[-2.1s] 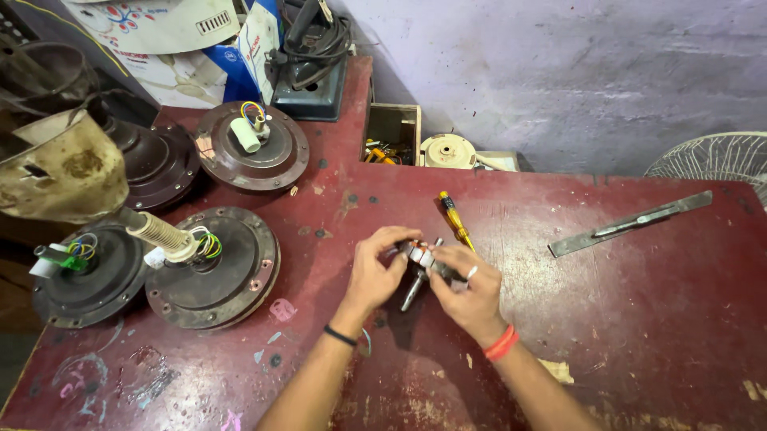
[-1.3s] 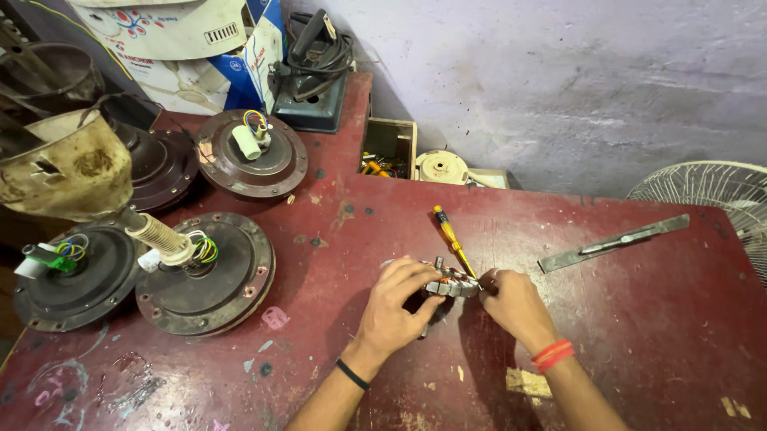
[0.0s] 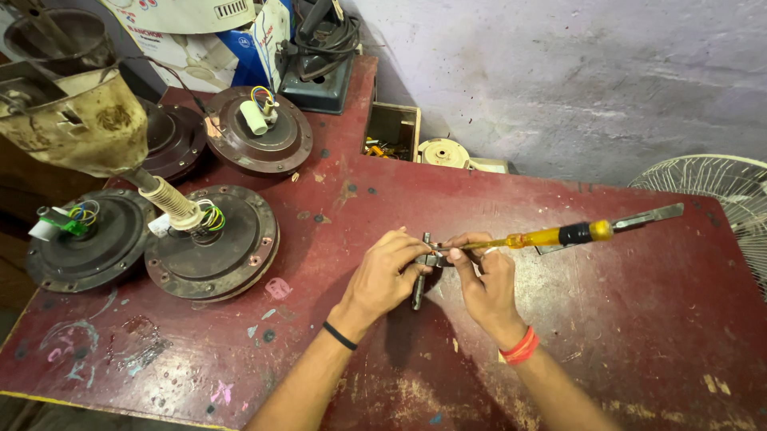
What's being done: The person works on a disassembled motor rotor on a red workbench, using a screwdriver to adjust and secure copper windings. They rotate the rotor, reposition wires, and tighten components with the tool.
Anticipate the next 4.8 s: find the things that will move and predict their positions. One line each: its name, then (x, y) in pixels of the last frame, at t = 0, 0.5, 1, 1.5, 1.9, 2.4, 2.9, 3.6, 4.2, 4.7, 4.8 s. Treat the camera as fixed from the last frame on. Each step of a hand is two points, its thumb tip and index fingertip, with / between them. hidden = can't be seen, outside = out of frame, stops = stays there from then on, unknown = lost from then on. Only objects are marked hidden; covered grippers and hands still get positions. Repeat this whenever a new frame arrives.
motor rotor with copper windings and steel shaft: (427, 260) (417, 257) (420, 255) (418, 256) (419, 256) (419, 256) (423, 257) (407, 235) stops
yellow screwdriver with black tape: (518, 241) (487, 220) (463, 177) (479, 175) (460, 178) (520, 186) (490, 252) (471, 227) stops
left hand: (423, 268)/(426, 249) (427, 269)/(420, 248) (426, 267)/(420, 247) (424, 268)/(420, 249) (423, 268)/(418, 250) (419, 274)/(418, 249) (399, 271)/(414, 243) (396, 261)/(376, 253) (393, 308)/(398, 311) (404, 318)/(404, 313) (398, 290)/(397, 288)
right hand: (455, 249)/(453, 244) (445, 247)/(444, 241) (432, 240)/(436, 232) (438, 237)/(442, 229) (433, 241)/(436, 231) (458, 236)/(464, 229) (477, 291)/(493, 282) (435, 245)/(436, 226) (415, 266)/(404, 246) (412, 268)/(413, 254) (416, 264)/(418, 253)

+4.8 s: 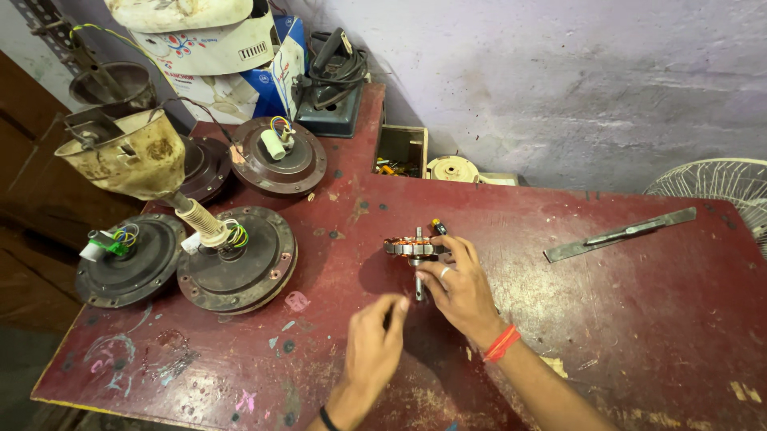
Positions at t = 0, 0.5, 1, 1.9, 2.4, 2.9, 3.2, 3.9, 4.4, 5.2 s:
left hand: (404, 299)/(403, 299) (408, 251)/(417, 273) (412, 251)/(421, 269) (414, 262)/(425, 280) (407, 275)/(417, 296) (407, 292)/(414, 309) (410, 306)/(409, 324) (410, 299)/(413, 297) (412, 321)/(408, 325) (422, 252)/(424, 254)
right hand: (421, 275)/(422, 265) (427, 263)/(431, 244) (430, 263)/(426, 231) (433, 259)/(426, 232) (427, 259)/(425, 235) (421, 261)/(420, 238) (419, 259)/(419, 238) (428, 263)/(430, 241) (425, 282)/(417, 271) (437, 271)/(435, 248)

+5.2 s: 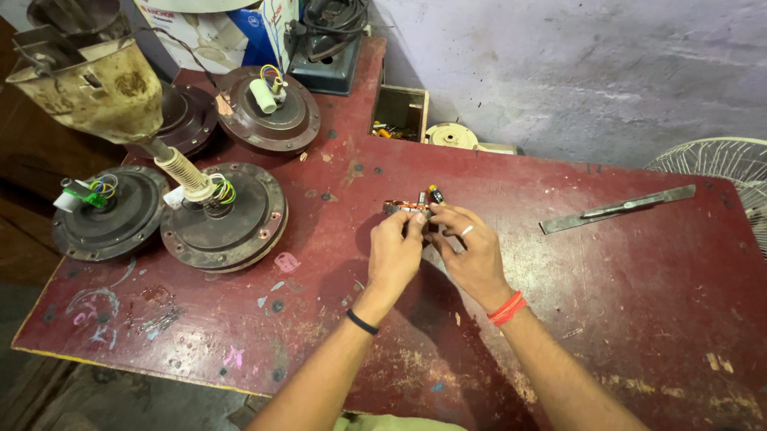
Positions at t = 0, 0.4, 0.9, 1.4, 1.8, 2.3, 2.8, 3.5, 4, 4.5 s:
left hand: (419, 215)/(421, 218) (410, 238)/(414, 243) (419, 221)/(407, 222) (417, 218)/(408, 220) (419, 225)/(410, 228) (413, 235)/(414, 234) (405, 256)/(407, 252) (417, 227)/(419, 231) (394, 293)/(396, 295) (403, 316)/(405, 317)
right hand: (433, 235)/(433, 211) (431, 231)/(431, 213) (435, 231)/(434, 209) (436, 229)/(437, 203) (434, 227)/(427, 203) (432, 227)/(429, 204) (430, 224)/(430, 205) (432, 225)/(431, 208) (428, 229)/(428, 208) (415, 251)/(410, 234)

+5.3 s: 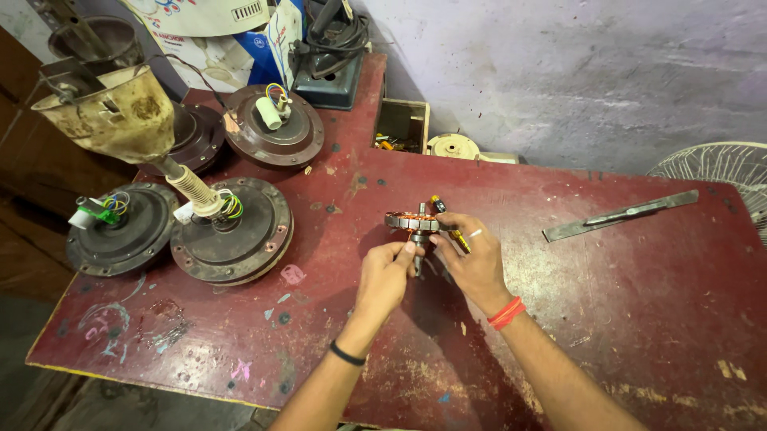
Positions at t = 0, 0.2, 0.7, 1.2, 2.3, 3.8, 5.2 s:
left hand: (410, 243)/(421, 255) (421, 238)/(430, 254) (426, 238)/(434, 256) (418, 251)/(427, 268) (415, 267)/(404, 262) (419, 290)/(422, 292) (407, 230)/(411, 241)
right hand: (434, 238)/(441, 223) (436, 239)/(438, 220) (437, 239)/(436, 213) (433, 238)/(431, 214) (431, 236)/(431, 216) (421, 256)/(419, 244) (425, 241)/(420, 213)

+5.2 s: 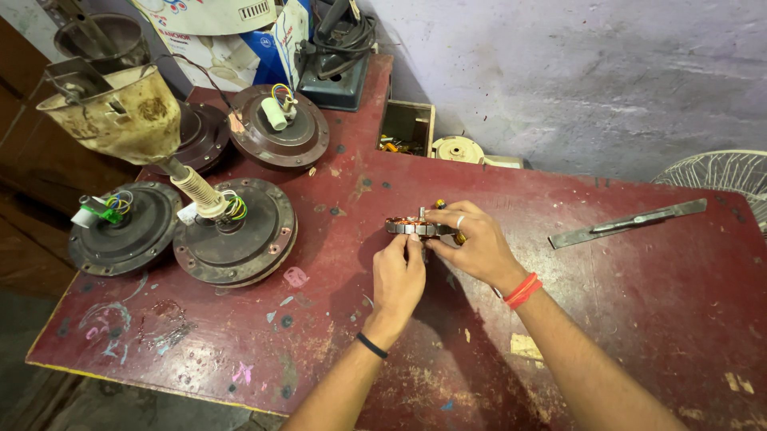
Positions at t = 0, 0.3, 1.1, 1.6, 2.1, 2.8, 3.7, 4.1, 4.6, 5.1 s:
motor rotor with copper windings and steel shaft: (418, 227) (421, 228) (416, 229) (419, 228) (425, 225) (418, 202) (409, 198) (408, 187) (411, 182) (413, 181)
yellow screwdriver with black tape: (460, 237) (460, 237) (460, 237) (460, 237) (460, 237) (460, 237) (431, 191) (454, 118) (425, 120) (423, 113)
left hand: (415, 234)/(418, 244) (417, 233)/(420, 244) (416, 243)/(420, 263) (415, 260)/(415, 273) (408, 284)/(401, 275) (401, 179)/(404, 168) (412, 167)/(416, 162) (401, 157)/(405, 149) stops
right hand: (432, 245)/(428, 216) (439, 242)/(430, 216) (426, 242)/(424, 215) (429, 239)/(429, 217) (437, 240)/(439, 211) (434, 193)/(438, 176) (439, 225)/(454, 220) (495, 140)/(498, 136) (461, 151)/(472, 149) (455, 140)/(480, 128)

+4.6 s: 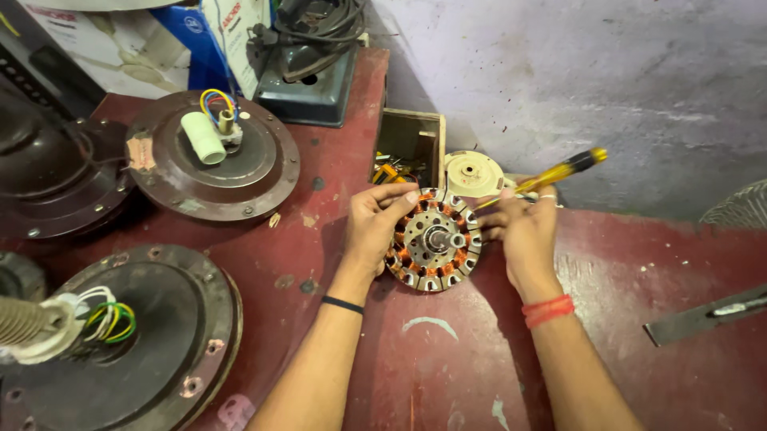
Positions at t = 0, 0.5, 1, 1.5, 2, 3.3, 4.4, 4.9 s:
yellow screwdriver with black tape: (530, 186) (532, 172) (560, 103) (573, 83) (585, 71) (559, 71) (547, 139) (583, 129)
right hand: (506, 191)/(519, 186) (498, 176)/(533, 156) (494, 149)/(506, 135) (483, 155)/(493, 144) (481, 161)/(487, 153) (470, 155)/(477, 147) (461, 166)/(467, 162) (466, 163)/(472, 159)

